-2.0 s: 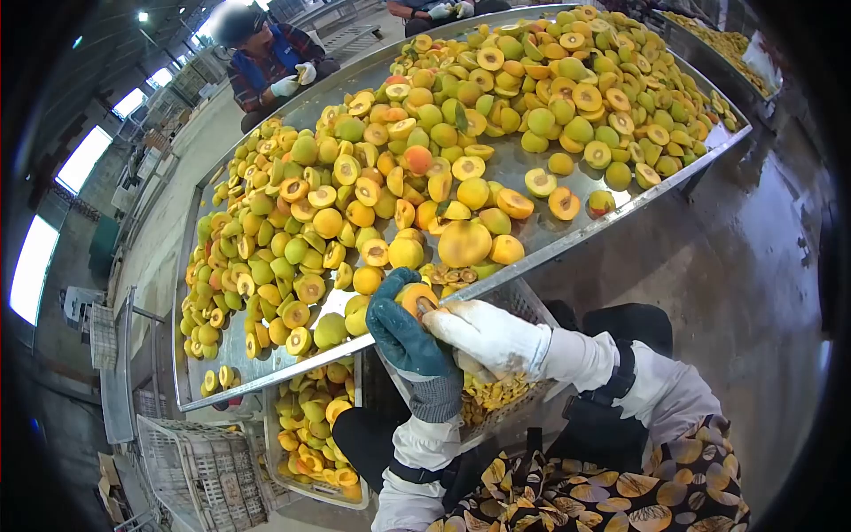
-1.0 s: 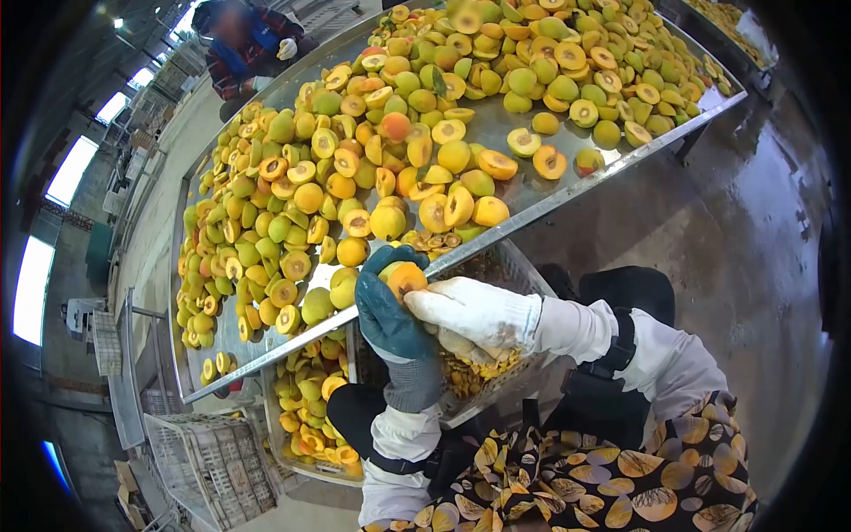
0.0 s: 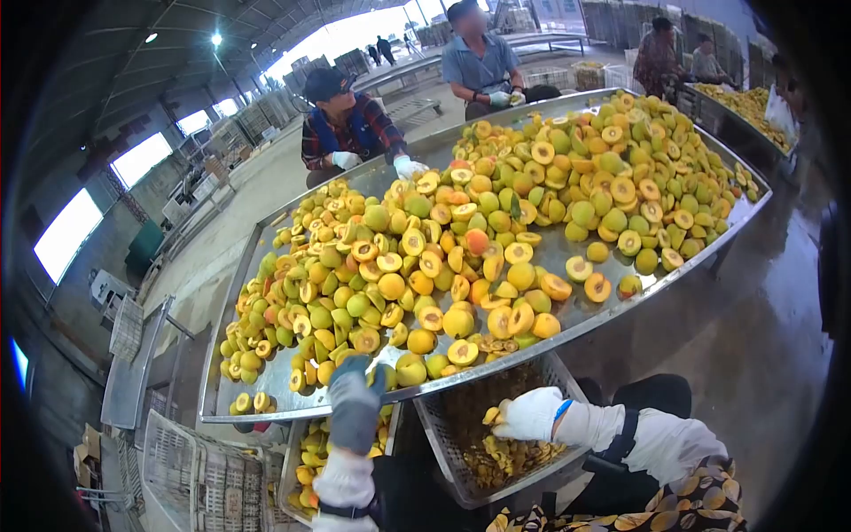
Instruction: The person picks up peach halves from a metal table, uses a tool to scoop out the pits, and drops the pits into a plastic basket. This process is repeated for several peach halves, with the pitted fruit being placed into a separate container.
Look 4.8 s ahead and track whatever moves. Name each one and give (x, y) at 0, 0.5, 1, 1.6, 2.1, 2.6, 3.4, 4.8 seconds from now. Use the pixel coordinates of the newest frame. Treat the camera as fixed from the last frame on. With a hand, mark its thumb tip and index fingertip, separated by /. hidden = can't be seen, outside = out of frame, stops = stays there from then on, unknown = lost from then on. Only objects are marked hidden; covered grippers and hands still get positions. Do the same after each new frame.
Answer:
pitting tool with wooden handle: hidden hidden (493, 385) (490, 384) hidden hidden hidden (476, 381)
orange peach half: (396, 335) (428, 356) (470, 381) (482, 372) (494, 371) (451, 397) hidden hidden
yellow-green peach half: (386, 377) (386, 377) (386, 377) (386, 377) hidden hidden hidden (464, 374)
left hand: (382, 366)/(368, 364) (443, 318)/(441, 304) (482, 375)/(475, 366) (453, 368)/(479, 359) (475, 362)/(490, 357) (429, 367)/(452, 375) (421, 356)/(402, 355) (466, 372)/(461, 356)
right hand: (498, 432)/(515, 418) (507, 436)/(517, 426) (496, 384)/(493, 417) (483, 401)/(492, 401) (490, 376)/(501, 409) (479, 431)/(493, 441) (514, 440)/(534, 429) (472, 397)/(494, 387)

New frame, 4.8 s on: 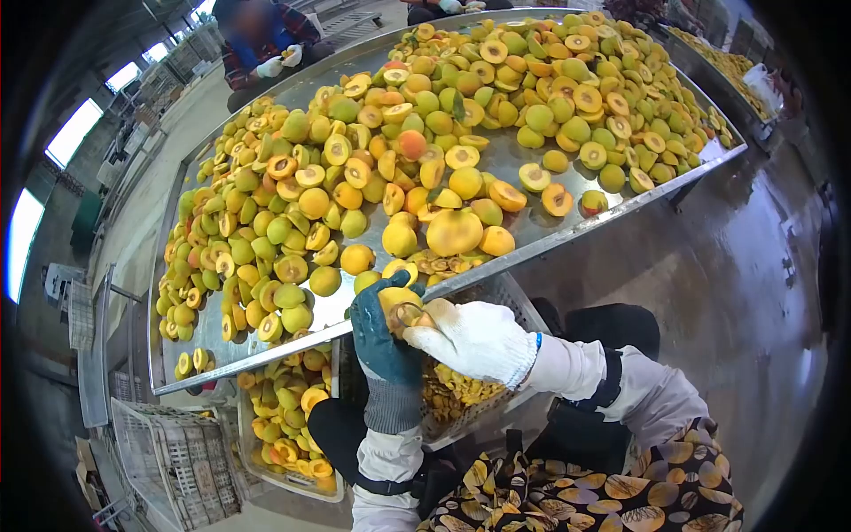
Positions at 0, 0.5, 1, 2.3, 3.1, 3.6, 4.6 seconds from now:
pitting tool with wooden handle: (415, 317) (412, 320) (420, 317) hidden hidden (463, 331) (467, 333)
yellow-green peach half: (400, 307) (394, 311) (407, 308) (432, 310) (448, 306) (439, 296) (449, 293)
left hand: (403, 305)/(395, 283) (356, 312)/(384, 288) (377, 306)/(398, 284) (414, 306)/(418, 288) (418, 295)/(438, 283) (410, 286)/(432, 268) (417, 273)/(456, 273)
right hand: (411, 339)/(439, 323) (411, 351)/(423, 331) (419, 329)/(429, 347) (443, 329)/(456, 363) (447, 324)/(458, 363) (446, 309)/(452, 353) (448, 307)/(464, 355)

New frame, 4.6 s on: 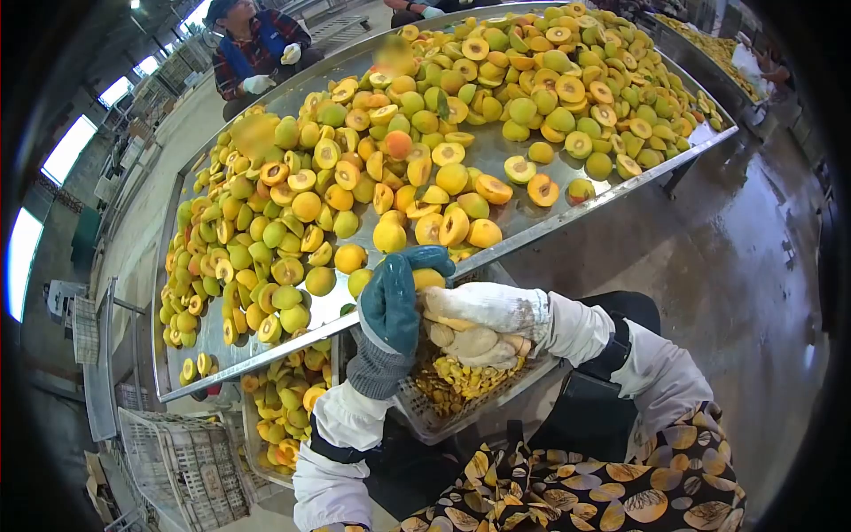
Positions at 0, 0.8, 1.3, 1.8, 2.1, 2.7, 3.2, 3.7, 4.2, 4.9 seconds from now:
pitting tool with wooden handle: (449, 321) (432, 343) (400, 348) (404, 335) (401, 329) (401, 320) (392, 327) (406, 310) (415, 302) hidden
yellow peach half: (270, 329) (323, 331) (361, 332) (388, 328) (382, 324) (368, 321) (378, 320) (390, 305) (398, 294) (412, 289)
left hand: (397, 264)/(437, 263) (267, 325)/(256, 339) (334, 330)/(336, 313) (362, 318)/(376, 311) (348, 322)/(370, 299) (327, 321)/(351, 287) (349, 307)/(355, 297) (364, 298)/(378, 280) (363, 296)/(387, 276) (410, 293)/(413, 276)
right hand: (430, 296)/(449, 342) (434, 356)/(456, 337) (397, 331)/(401, 374) (402, 347)/(421, 349) (397, 347)/(410, 339) (392, 338)/(403, 316) (397, 334)/(412, 362) (414, 338)/(403, 326) (419, 329)/(410, 320) (428, 308)/(449, 349)

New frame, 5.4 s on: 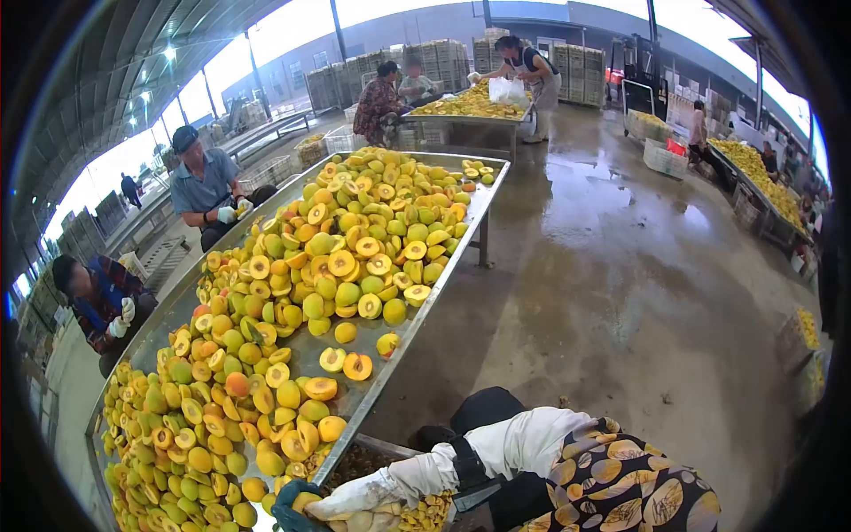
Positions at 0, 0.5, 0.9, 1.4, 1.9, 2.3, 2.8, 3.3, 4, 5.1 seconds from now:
pitting tool with wooden handle: hidden hidden hidden outside outside outside outside (301, 514) (310, 490) (339, 507)
yellow peach half: (306, 503) (310, 515) outside outside outside outside hidden hidden hidden hidden
yellow-green peach half: (229, 530) (229, 530) (229, 530) (229, 530) (229, 530) (229, 530) (241, 520) (258, 505) (297, 491) (301, 494)
left hand: (291, 511)/(295, 493) (309, 518)/(300, 499) outside outside outside outside (218, 524)/(210, 529) (239, 505)/(240, 489) (271, 496)/(269, 476) (274, 491)/(308, 478)
right hand: (312, 504)/(341, 520) outside/(346, 529) outside/(376, 523) outside outside outside outside (307, 526)/(323, 530) (313, 505)/(329, 492) (317, 497)/(349, 522)

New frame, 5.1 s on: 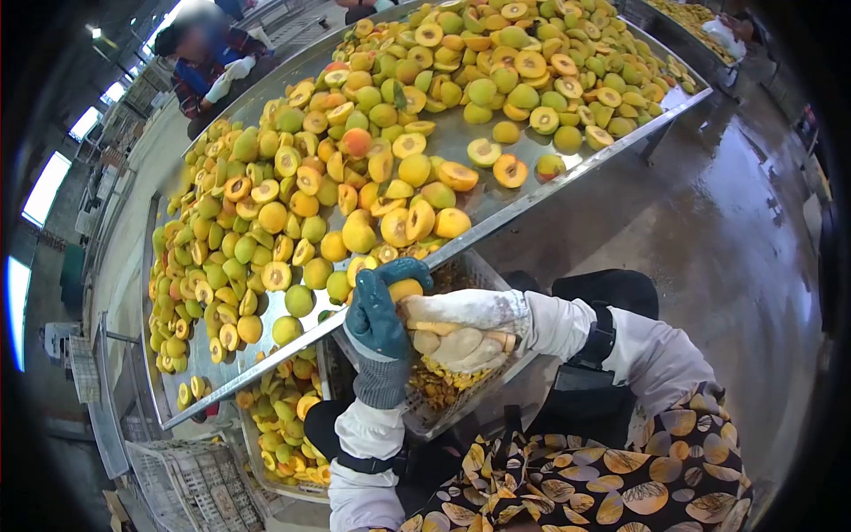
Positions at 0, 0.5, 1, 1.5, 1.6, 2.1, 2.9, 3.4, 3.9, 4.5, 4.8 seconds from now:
pitting tool with wooden handle: (432, 326) (446, 321) (514, 137) (402, 188) (398, 200) (372, 302) (396, 304) (409, 311) (435, 339) (398, 312) (374, 294)
orange peach half: (396, 227) (396, 227) (351, 236) (309, 245) (302, 262) (351, 295) (370, 276) (373, 277) hidden hidden hidden
pale yellow peach half: (484, 152) (484, 152) (484, 150) (450, 166) (443, 170) (409, 188) stops
orange peach half: (511, 170) (511, 170) (506, 174) (468, 193) (460, 197) (420, 219) stops
yellow peach half: (277, 275) (277, 275) (277, 275) (277, 275) (277, 275) (277, 275) (277, 275) (277, 275) (277, 275) (270, 282) (353, 280)
left hand: (364, 276)/(413, 271) (268, 347)/(268, 354) (478, 183)/(456, 162) (336, 235)/(312, 227) (327, 264)/(292, 247) (301, 305)/(331, 269) (380, 303)/(358, 286) (341, 277)/(360, 254) (256, 386)/(258, 392) (273, 268)/(255, 279) (311, 278)/(336, 253)
right hand: (413, 301)/(432, 350) (448, 336)/(461, 321) (502, 146)/(524, 149) (399, 189)/(411, 199) (398, 194)/(414, 197) (367, 327)/(389, 324) (379, 295)/(417, 341) (397, 285)/(434, 318) (431, 355)/(453, 342) (391, 332)/(412, 316) (374, 317)/(388, 296)

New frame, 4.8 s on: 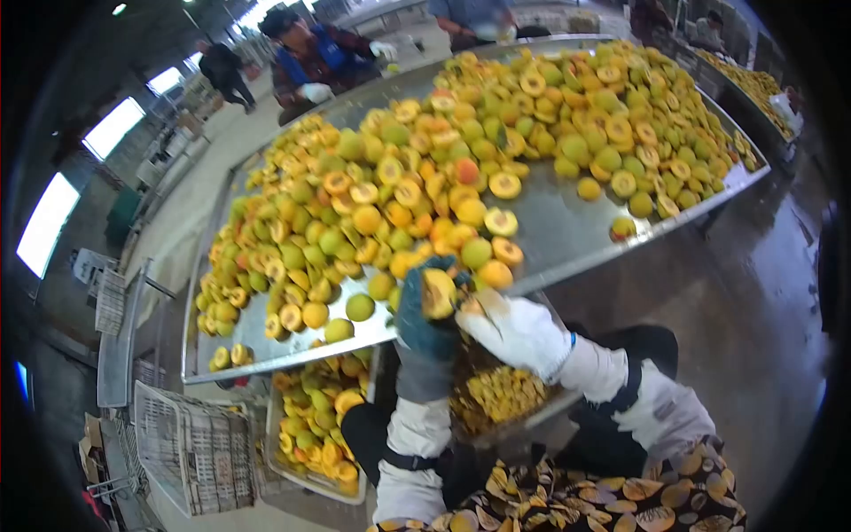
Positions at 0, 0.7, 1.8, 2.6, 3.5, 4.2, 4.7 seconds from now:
yellow peach half: (437, 293) (452, 309) (472, 306) hidden hidden hidden hidden
left hand: (416, 279)/(439, 263) (403, 295)/(447, 283) (465, 318)/(454, 299) (502, 326)/(491, 294) (492, 329)/(493, 296) (322, 351)/(307, 353) (364, 322)/(350, 286)
right hand: (465, 325)/(478, 311) (458, 330)/(480, 325) (470, 324)/(472, 353) (516, 329)/(533, 372) (519, 350)/(536, 382) (503, 385)/(507, 377) (485, 362)/(489, 355)

